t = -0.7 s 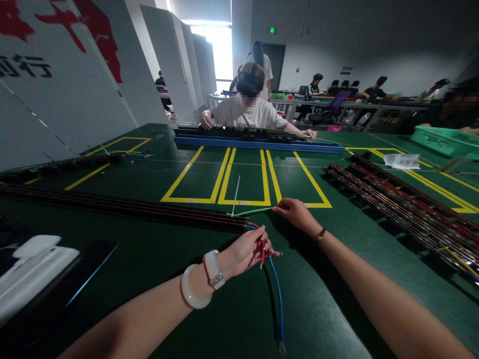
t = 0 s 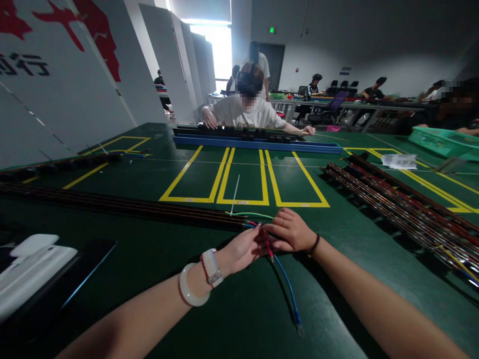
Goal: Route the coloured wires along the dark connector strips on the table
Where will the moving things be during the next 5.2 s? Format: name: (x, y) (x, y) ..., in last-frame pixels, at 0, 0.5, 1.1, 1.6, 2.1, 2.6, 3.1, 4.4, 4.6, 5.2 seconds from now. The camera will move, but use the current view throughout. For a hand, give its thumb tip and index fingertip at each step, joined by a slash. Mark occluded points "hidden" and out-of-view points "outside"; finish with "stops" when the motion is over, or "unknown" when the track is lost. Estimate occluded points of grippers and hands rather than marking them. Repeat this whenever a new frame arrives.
left hand: (262, 226)/(269, 233) (262, 224)/(264, 232) (264, 230)/(267, 236) (264, 231)/(265, 239) (261, 229)/(267, 237) (261, 236)/(251, 250) (257, 236)/(269, 242) (258, 216)/(276, 233) (257, 217)/(275, 232) (258, 217)/(280, 233)
right hand: (272, 245)/(264, 228) (269, 257)/(262, 240) (258, 205)/(261, 214) (244, 203)/(241, 207) (264, 221)/(261, 221) (264, 220)/(262, 220) (269, 210)/(259, 204) (258, 233)/(263, 231) (257, 234)/(265, 240) (256, 246)/(261, 250)

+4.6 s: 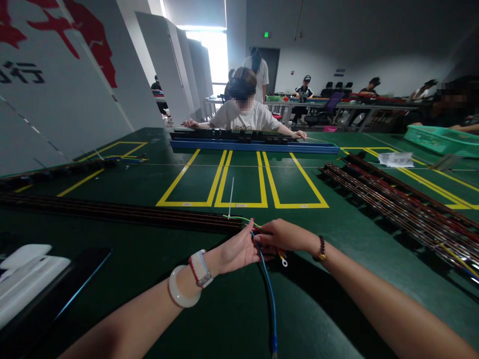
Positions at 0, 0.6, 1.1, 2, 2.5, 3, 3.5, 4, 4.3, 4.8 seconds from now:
left hand: (255, 220)/(274, 235) (256, 221)/(279, 236) (259, 226)/(270, 239) (262, 233)/(265, 239) (260, 233)/(271, 240) (263, 233)/(273, 240) (262, 232)/(274, 237) (263, 232)/(273, 239) (266, 237)/(271, 242) (264, 238)/(268, 241)
right hand: (256, 238)/(265, 244) (255, 250)/(261, 254) (264, 239)/(271, 244) (268, 248)/(260, 241) (268, 248)/(276, 248) (266, 254)/(268, 259) (266, 256)/(265, 258) (266, 250)/(268, 256) (269, 245)/(267, 250) (272, 248)/(260, 239)

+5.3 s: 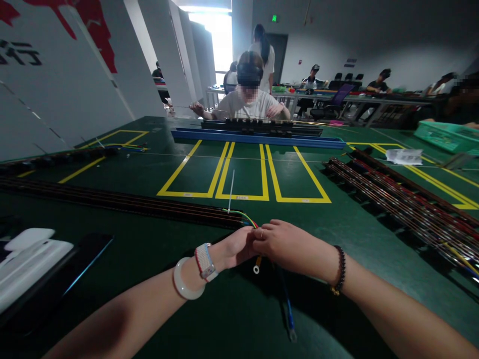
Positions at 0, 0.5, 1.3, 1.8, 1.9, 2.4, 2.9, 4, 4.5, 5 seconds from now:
long dark connector strip with green, red and blue wires: (127, 201) (129, 200) (125, 199) (130, 200) (129, 201) (127, 200) (122, 201) (131, 200) (123, 200) (112, 200)
right hand: (263, 251)/(257, 252) (276, 201)/(276, 202) (267, 195)/(269, 194) (269, 266)/(258, 250) (269, 256)/(257, 250) (263, 205)/(260, 205) (268, 195)/(259, 201) (274, 215)/(272, 212) (261, 251)/(256, 249) (227, 223)/(226, 206)

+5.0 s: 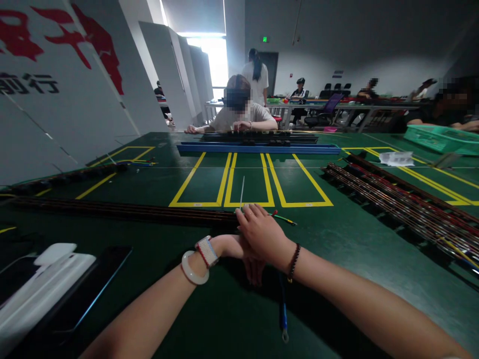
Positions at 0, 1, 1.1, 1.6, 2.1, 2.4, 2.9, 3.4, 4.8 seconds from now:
long dark connector strip with green, red and blue wires: (136, 212) (156, 201) (163, 198) (172, 191) (207, 180) (218, 174) stops
left hand: (269, 263)/(263, 273) (272, 258)/(264, 268) (271, 257)/(263, 267) (271, 257)/(264, 266) (269, 256)/(264, 266) (270, 254)/(264, 264) (273, 252)/(264, 262) (272, 250)/(265, 262) (296, 279)/(282, 286)
right hand: (240, 228)/(238, 213) (258, 200)/(262, 193) (263, 195)/(267, 188) (268, 187)/(272, 182) (291, 185)/(295, 180) (298, 181)/(302, 175) (292, 173)/(298, 165) (355, 195)/(367, 191) (289, 202)/(294, 192)

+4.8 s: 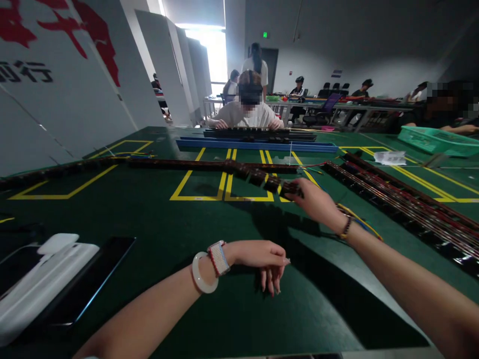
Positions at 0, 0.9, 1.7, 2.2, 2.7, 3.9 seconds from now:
short dark connector strip with yellow and blue wires: (260, 179) (208, 214) (181, 214) (184, 216) (183, 216) (187, 212)
left hand: (294, 265)/(281, 272) (294, 278)/(291, 289) (299, 285)/(292, 294) (291, 271)/(290, 286) (286, 265)/(284, 285) (258, 224)/(264, 230)
right hand: (288, 195)/(293, 186) (278, 221)/(280, 212) (255, 233)/(254, 227) (257, 229)/(254, 228) (252, 237)/(255, 237) (264, 236)/(266, 235)

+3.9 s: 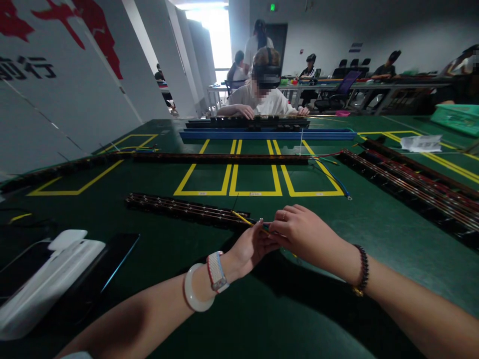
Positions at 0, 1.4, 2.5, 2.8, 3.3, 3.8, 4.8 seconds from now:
left hand: (264, 222)/(272, 229) (268, 221)/(276, 229) (273, 228)/(275, 236) (274, 235)/(281, 238) (270, 227)/(275, 236) (270, 235)/(257, 259) (247, 239)/(230, 252)
right hand: (271, 236)/(273, 235) (276, 210)/(271, 207) (265, 203)/(262, 201) (216, 210)/(212, 212) (271, 201)/(267, 200) (269, 213)/(264, 209) (271, 211)/(265, 209)

